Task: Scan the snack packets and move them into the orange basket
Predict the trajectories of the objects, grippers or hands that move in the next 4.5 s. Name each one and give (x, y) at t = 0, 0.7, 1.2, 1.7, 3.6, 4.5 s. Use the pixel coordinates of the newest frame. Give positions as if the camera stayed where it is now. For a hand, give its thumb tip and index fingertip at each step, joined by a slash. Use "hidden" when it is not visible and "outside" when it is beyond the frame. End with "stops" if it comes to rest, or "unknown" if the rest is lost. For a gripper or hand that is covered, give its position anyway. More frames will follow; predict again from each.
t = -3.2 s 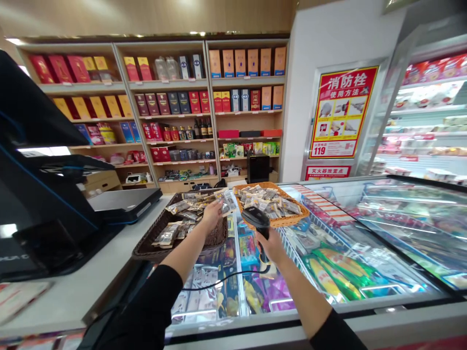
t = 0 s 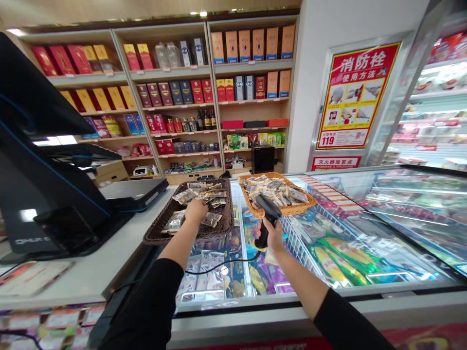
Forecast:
black handheld barcode scanner: (267, 213) (265, 213) (248, 216) (265, 209) stops
clear snack packet with gold edges: (211, 220) (217, 203) (218, 192) (221, 193) hidden hidden
left hand: (209, 211)/(207, 211) (219, 200)/(210, 206) (217, 193)/(215, 198) (221, 192)/(219, 197) unknown
right hand: (263, 217)/(264, 220) (261, 218)/(261, 225) (246, 228)/(246, 228) (260, 215)/(260, 219) (259, 216)/(259, 226) (258, 219)/(256, 220)

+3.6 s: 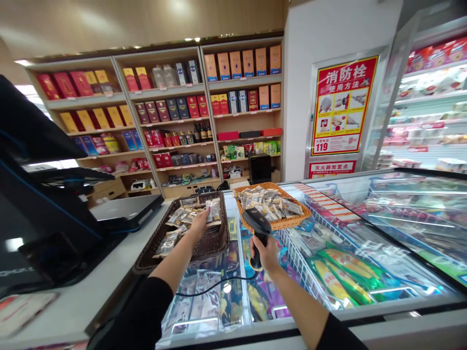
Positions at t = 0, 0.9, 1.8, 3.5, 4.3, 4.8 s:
black handheld barcode scanner: (258, 227) (256, 228) (252, 230) (282, 219) (263, 229) (257, 230)
clear snack packet with gold edges: hidden (217, 223) (211, 207) hidden hidden hidden
clear snack packet with gold edges: hidden hidden hidden hidden (214, 236) (212, 211)
right hand: (251, 234)/(252, 244) (251, 238)/(249, 238) (247, 241)/(247, 248) (275, 220)/(275, 227) (256, 236)/(255, 247) (251, 238)/(250, 241)

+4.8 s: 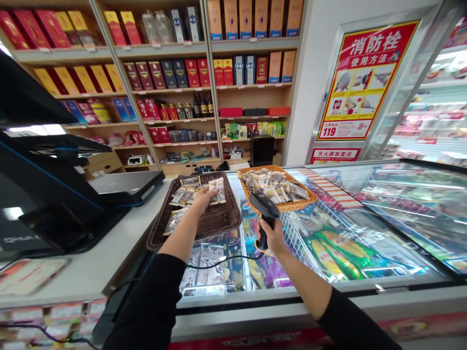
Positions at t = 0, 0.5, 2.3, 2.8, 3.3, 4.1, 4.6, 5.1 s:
black handheld barcode scanner: (265, 212) (246, 210) (286, 198) (270, 202) (267, 205) (252, 209) (281, 199) (286, 200)
clear snack packet with gold edges: hidden hidden hidden (218, 195) (221, 195) (226, 188) (253, 184) hidden
left hand: (221, 191)/(215, 189) (223, 189)/(220, 185) (235, 184)/(234, 181) (224, 199)/(216, 198) (227, 196)/(222, 195) (228, 188)/(227, 185) (249, 187)/(246, 191) unknown
right hand: (259, 219)/(257, 221) (244, 221)/(244, 222) (279, 200)/(278, 205) (264, 208)/(264, 217) (261, 210)/(261, 220) (249, 219)/(250, 223) (275, 202)/(272, 207) (280, 200)/(278, 205)

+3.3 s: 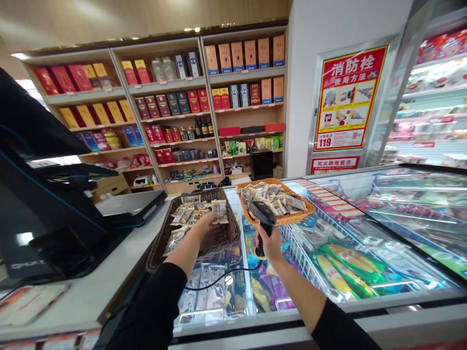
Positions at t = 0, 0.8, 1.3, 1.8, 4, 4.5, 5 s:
black handheld barcode scanner: (263, 219) (249, 224) (277, 212) (282, 212) (253, 221) (251, 223) (272, 213)
clear snack packet with gold edges: (220, 211) (224, 203) (250, 198) hidden hidden hidden hidden
clear snack packet with gold edges: hidden hidden hidden hidden (224, 198) (233, 203) (239, 204)
left hand: (226, 211)/(221, 210) (226, 203)/(225, 200) (247, 201)/(244, 206) unknown
right hand: (257, 224)/(259, 235) (246, 234)/(248, 238) (270, 215)/(269, 221) (275, 213)/(275, 218) (249, 231)/(251, 235) (250, 233)/(250, 233) (265, 217)/(265, 224)

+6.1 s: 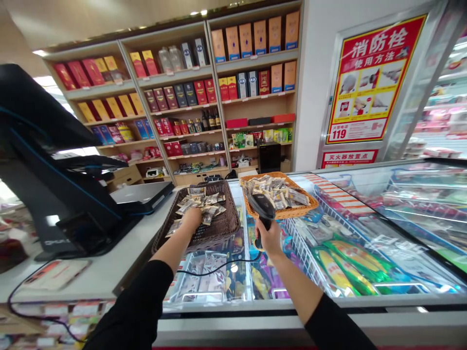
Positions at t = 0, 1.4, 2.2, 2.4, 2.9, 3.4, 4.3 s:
black handheld barcode scanner: (262, 211) (265, 209) (278, 206) (275, 206) (257, 216) (241, 219) (293, 203)
clear snack packet with gold edges: (207, 216) (228, 195) hidden hidden hidden hidden hidden
clear snack packet with gold edges: hidden hidden hidden (213, 217) (214, 210) (218, 199) (266, 177)
left hand: (204, 216)/(202, 216) (228, 191)/(224, 196) (253, 200)/(250, 204) (228, 198)/(225, 200) (217, 207)/(213, 209) (216, 198)/(212, 199) (260, 181)/(266, 179)
right hand: (257, 218)/(258, 228) (259, 215)/(259, 226) (272, 209)/(270, 218) (267, 211)/(265, 218) (253, 220)/(254, 224) (241, 231)/(241, 230) (288, 206)/(284, 213)

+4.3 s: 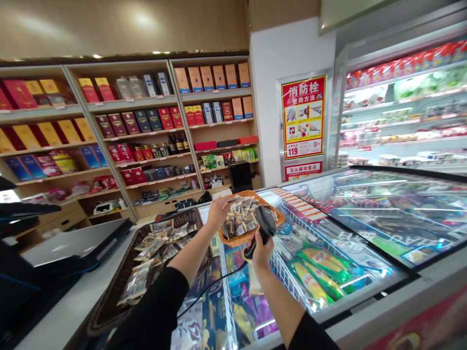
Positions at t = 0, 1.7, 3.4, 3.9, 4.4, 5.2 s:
black handheld barcode scanner: (263, 225) (235, 241) (250, 230) (261, 227) (271, 225) (271, 227)
clear snack packet with gold edges: hidden (172, 258) (195, 218) (244, 207) hidden hidden
left hand: (231, 207)/(237, 203) (180, 257)/(174, 255) (194, 222)/(195, 215) (247, 213)/(250, 208) (248, 226)/(243, 209) (237, 206)/(240, 204)
right hand: (259, 229)/(256, 237) (229, 250)/(232, 260) (246, 235)/(246, 237) unknown

